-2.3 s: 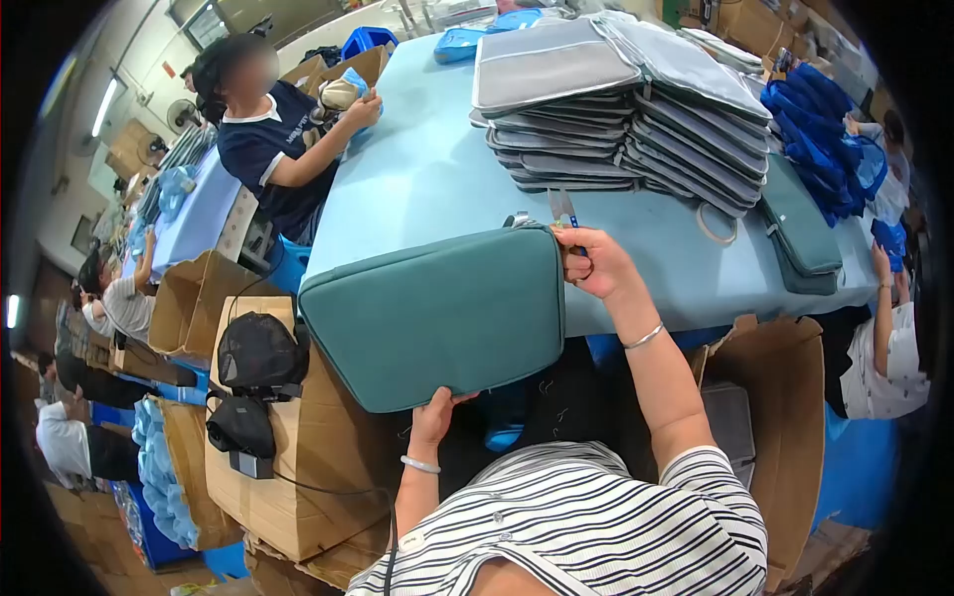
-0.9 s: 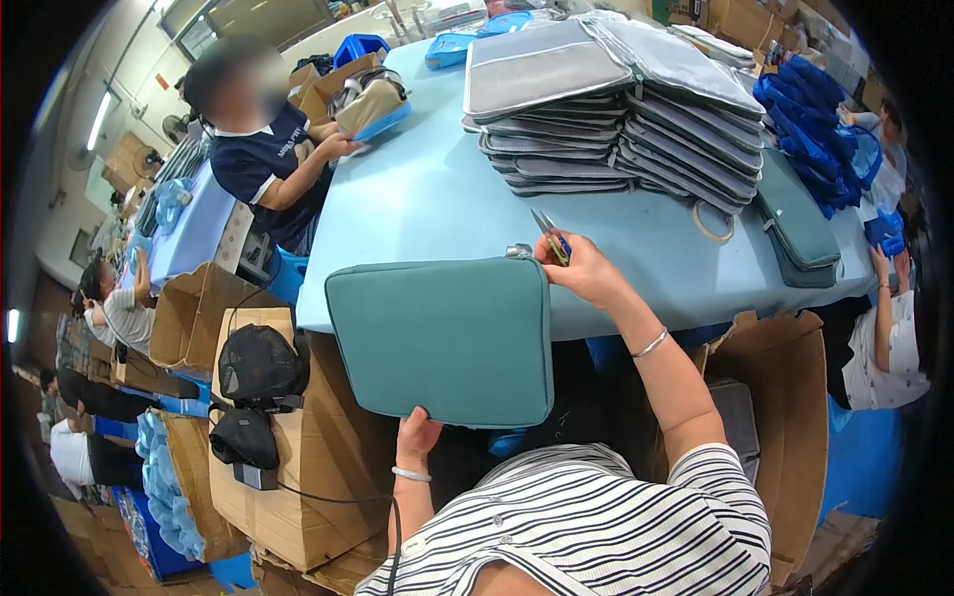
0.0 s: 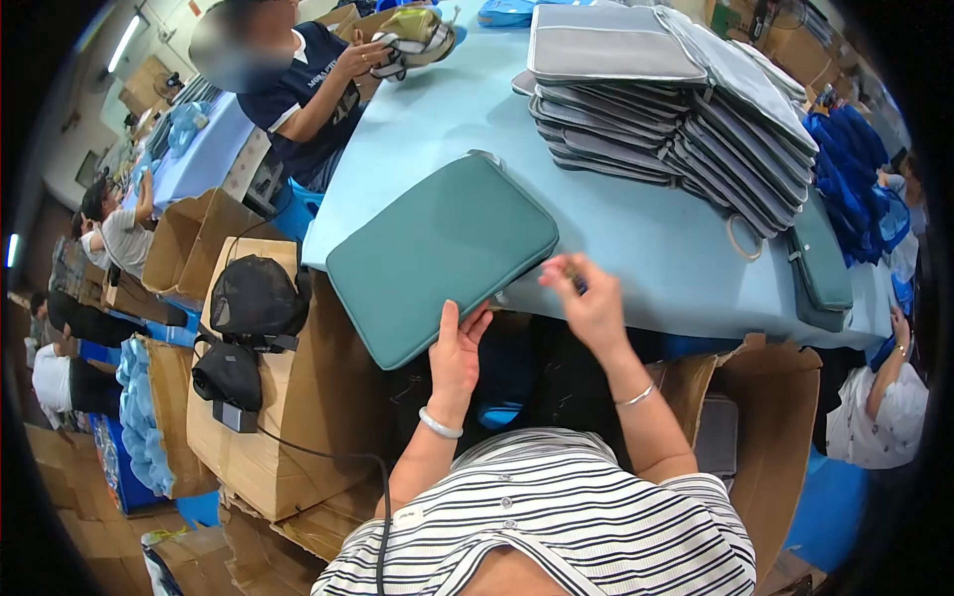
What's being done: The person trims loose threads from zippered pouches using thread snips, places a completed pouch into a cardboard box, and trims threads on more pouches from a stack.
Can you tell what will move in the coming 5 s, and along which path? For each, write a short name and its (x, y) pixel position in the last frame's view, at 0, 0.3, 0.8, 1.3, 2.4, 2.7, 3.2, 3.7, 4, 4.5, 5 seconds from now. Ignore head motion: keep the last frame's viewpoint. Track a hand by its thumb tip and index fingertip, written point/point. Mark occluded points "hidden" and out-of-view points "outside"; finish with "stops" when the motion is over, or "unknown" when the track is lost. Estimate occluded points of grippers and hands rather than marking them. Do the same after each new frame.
teal zippered pouch: (441, 256) (456, 255) (456, 256) (484, 279) (454, 270) (430, 276) (408, 274) (277, 231) (355, 275) (383, 268) (385, 262)
thread snips: (574, 277) (536, 293) (547, 297) (614, 234) (574, 276) (549, 291) (547, 299) (633, 236) (640, 249) (646, 264) (640, 252)
left hand: (448, 303)/(459, 290) (469, 300)/(476, 291) (458, 301)/(467, 291) (419, 326)/(434, 321) (461, 355)/(475, 340) (455, 370)/(466, 351) (394, 368)/(405, 348) (301, 402)/(333, 369) (180, 565)/(250, 586) outside outside
right hand: (551, 271)/(551, 267) (519, 293)/(530, 287) (532, 293)/(546, 292) (593, 232)/(603, 240) (555, 281)/(563, 283) (524, 313)/(527, 302) (517, 324)/(521, 304) (604, 238)/(600, 211) (584, 288)/(579, 269) (624, 268)/(623, 263) (619, 254)/(615, 252)

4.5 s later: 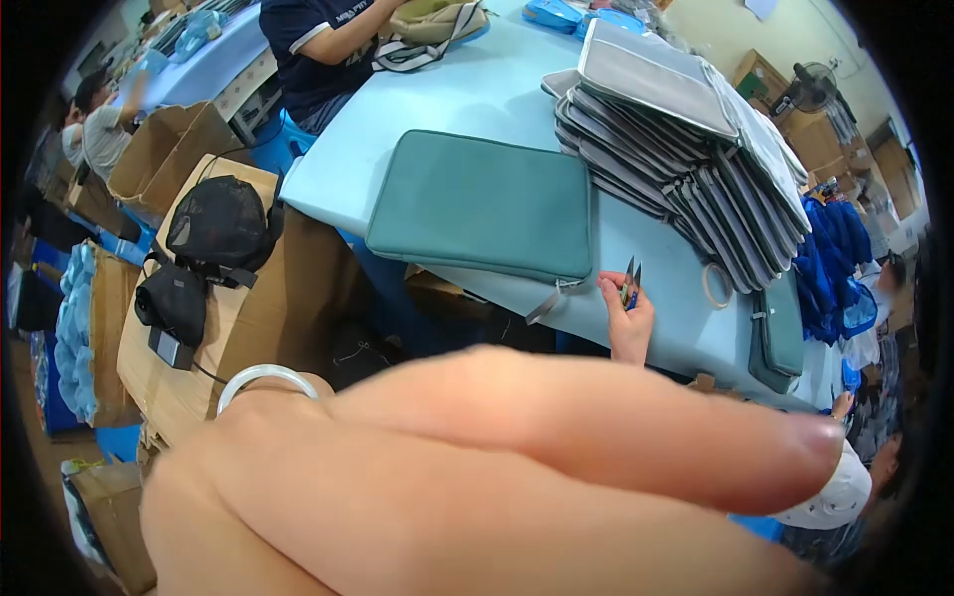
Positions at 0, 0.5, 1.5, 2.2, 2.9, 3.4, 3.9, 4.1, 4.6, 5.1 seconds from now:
teal zippered pouch: (484, 204) (470, 200) (525, 192) (521, 183) (529, 195) (515, 197) stops
thread snips: (630, 285) (627, 273) (550, 304) (580, 293) (574, 294) (564, 290) (548, 300) (540, 298) (531, 296) (554, 289)
left hand: outside outside (445, 272)/(432, 246) (450, 268)/(444, 252) (503, 292)/(500, 288) (500, 292)/(497, 288) (506, 293)/(503, 288) (504, 292)/(502, 287) (502, 291)/(501, 287) (498, 299)/(494, 295)
right hand: (609, 283)/(608, 278) (608, 269)/(602, 266) (526, 300)/(534, 277) (559, 293)/(554, 287) (556, 299)/(557, 284) (553, 304)/(563, 276) (551, 309)/(554, 290) (547, 309)/(548, 290) (545, 301)/(549, 298) (560, 299)/(561, 279)

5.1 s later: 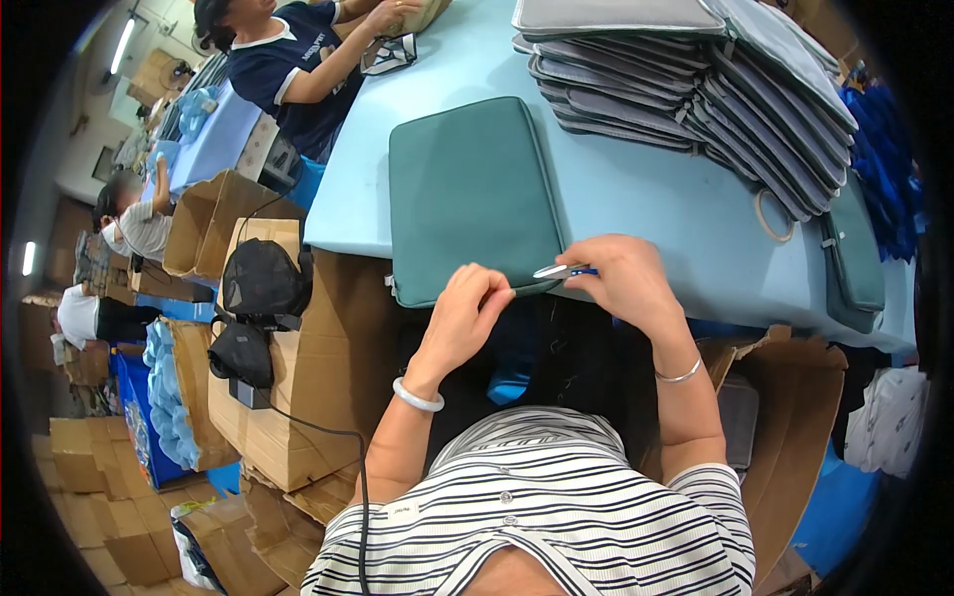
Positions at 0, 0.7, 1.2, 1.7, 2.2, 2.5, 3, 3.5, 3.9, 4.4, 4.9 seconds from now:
teal zippered pouch: (473, 198) (458, 206) (460, 212) (464, 211) (464, 214) (465, 218) (479, 241) (472, 241) (376, 105) (447, 241) (451, 240)
thread snips: (565, 271) (577, 263) (586, 266) (595, 272) (598, 272) (594, 280) (601, 241) (586, 225) (628, 192) (574, 275) (616, 225)
left hand: (505, 296)/(501, 293) (399, 296)/(402, 279) (383, 294)/(407, 286) (398, 299)/(415, 280) (401, 306)/(419, 285) (397, 305)/(410, 285) (387, 316)/(392, 295) (381, 319)/(392, 297) (365, 305)/(389, 282) (363, 305)/(389, 286) (404, 325)/(400, 298)
right hand: (575, 281)/(569, 258) (559, 269)/(568, 253) (563, 280)/(571, 259) (565, 291)/(576, 261) (569, 294)/(579, 264) (563, 299)/(576, 269) (570, 249)/(572, 236) (554, 241)/(566, 234) (524, 187)/(525, 149) (547, 266)/(547, 260) (595, 231)/(600, 227)

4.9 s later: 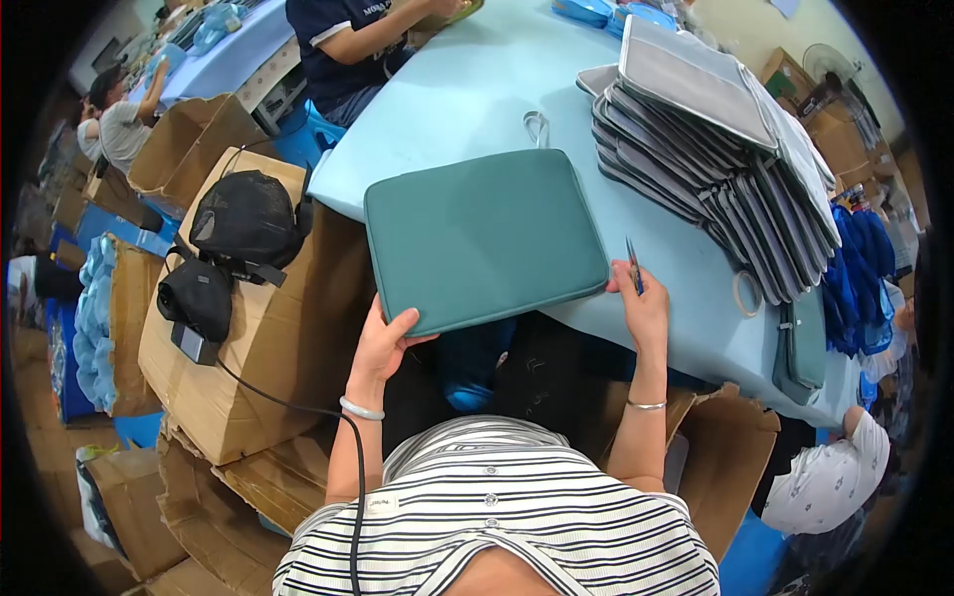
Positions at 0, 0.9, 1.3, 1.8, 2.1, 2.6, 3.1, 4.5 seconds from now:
teal zippered pouch: (484, 238) (495, 247) (492, 284) (481, 292) (466, 320) (342, 431) (210, 582) (204, 487)
thread snips: (634, 268) (634, 271) (646, 222) (633, 237) (567, 228) (508, 184) (511, 188) (518, 188)
left hand: (414, 309)/(408, 280) (425, 334)/(409, 301) (417, 350)/(405, 324) (408, 355)/(391, 322) (374, 359)/(345, 318) (278, 441)/(276, 431) (166, 588)/(161, 585) (140, 467)/(140, 463)
right hand: (617, 268)/(617, 266) (602, 277)/(620, 272) (605, 245)/(610, 219) (589, 254)/(596, 227) (532, 261)/(534, 233) (488, 204)/(484, 195) (494, 210)/(489, 201) (497, 213)/(497, 199)

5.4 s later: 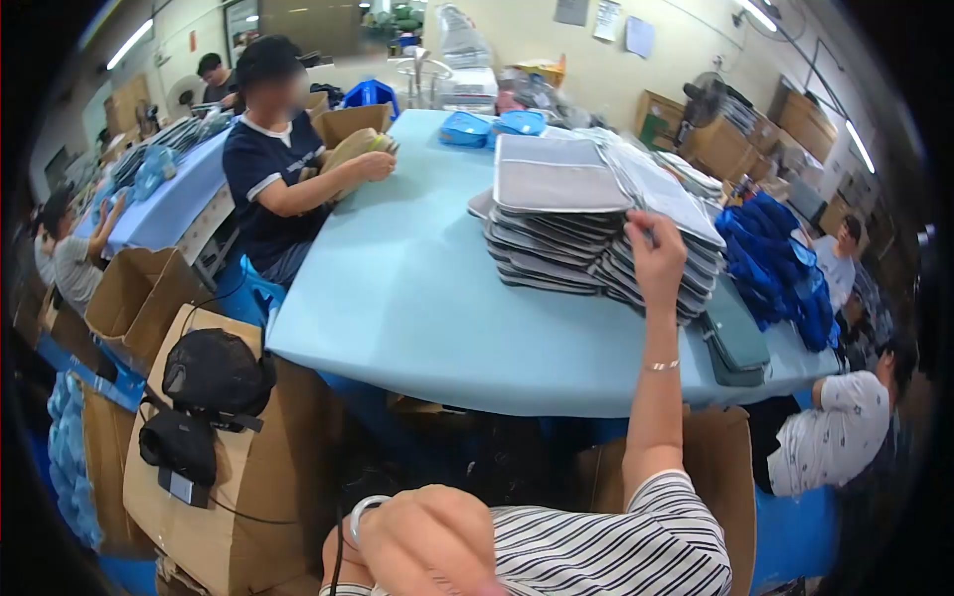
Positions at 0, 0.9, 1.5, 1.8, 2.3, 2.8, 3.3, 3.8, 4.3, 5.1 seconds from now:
thread snips: (650, 234) (546, 369) (536, 475) (503, 457) (613, 424) (602, 425) (592, 434) (587, 440) (595, 430) (594, 431)
teal zippered pouch: (617, 176) (513, 288) (545, 378) (490, 362) (457, 358) (458, 358) (457, 353) stops
left hand: outside outside (446, 456)/(486, 440) (408, 416)/(409, 403) (421, 449)/(424, 449) (462, 434)/(464, 427) (463, 431)/(462, 432) (460, 431)/(461, 432) (436, 437)/(443, 433) (429, 429)/(431, 437)
right hand: (633, 227)/(638, 221) (567, 354)/(547, 334) (556, 463)/(546, 445) (523, 443)/(512, 434) (599, 425)/(594, 425) (580, 438)/(589, 439) (581, 434)/(592, 439) (580, 436)/(590, 436) (588, 425)/(596, 429) (587, 426)/(596, 432)

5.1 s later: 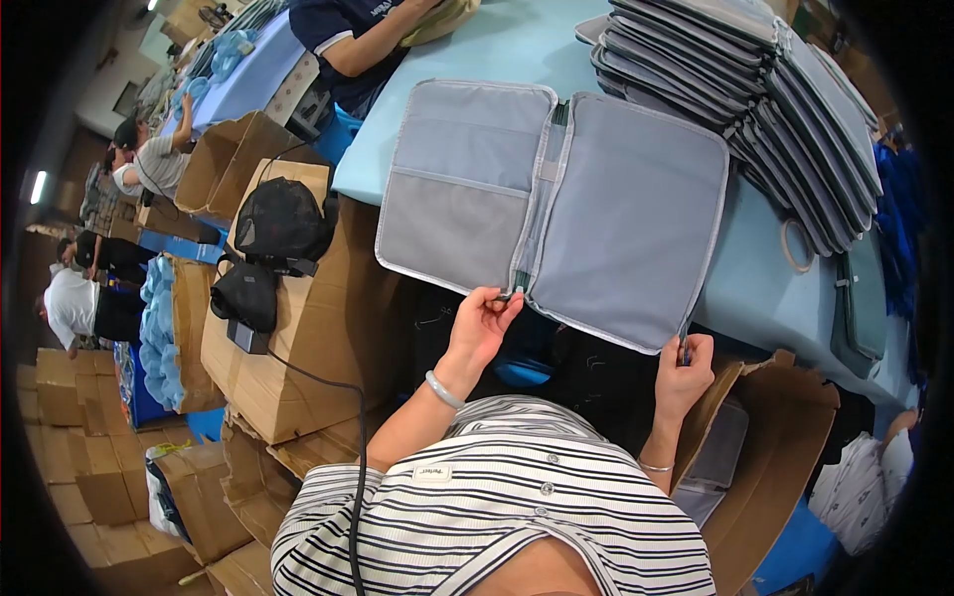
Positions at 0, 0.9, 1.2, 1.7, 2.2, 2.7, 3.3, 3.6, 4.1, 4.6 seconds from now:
thread snips: (684, 346) (695, 338) (696, 333) (692, 333) (675, 325) (632, 306) (650, 306) (665, 291) (644, 306) (608, 314)
teal zippered pouch: (541, 198) (541, 207) (542, 206) (533, 209) (524, 204) (503, 195) (554, 205) (542, 214) (510, 188) (527, 188)
left hand: (494, 286)/(494, 297) (383, 266)/(392, 259) (384, 261)/(392, 257) (380, 257)/(374, 256) (356, 248)/(353, 256) (458, 258)/(453, 274) (475, 219)/(461, 204) (467, 236)/(490, 238) (518, 234)/(526, 225) (561, 240)/(554, 228)
right hand: (678, 336)/(685, 349) (687, 331)/(695, 341) (687, 331)/(695, 341) (681, 327)/(690, 337) (669, 324)/(681, 324) (617, 298)/(626, 307) (631, 300)/(635, 301) (643, 288)/(641, 286) (613, 295)/(623, 300) (591, 304)/(603, 307)

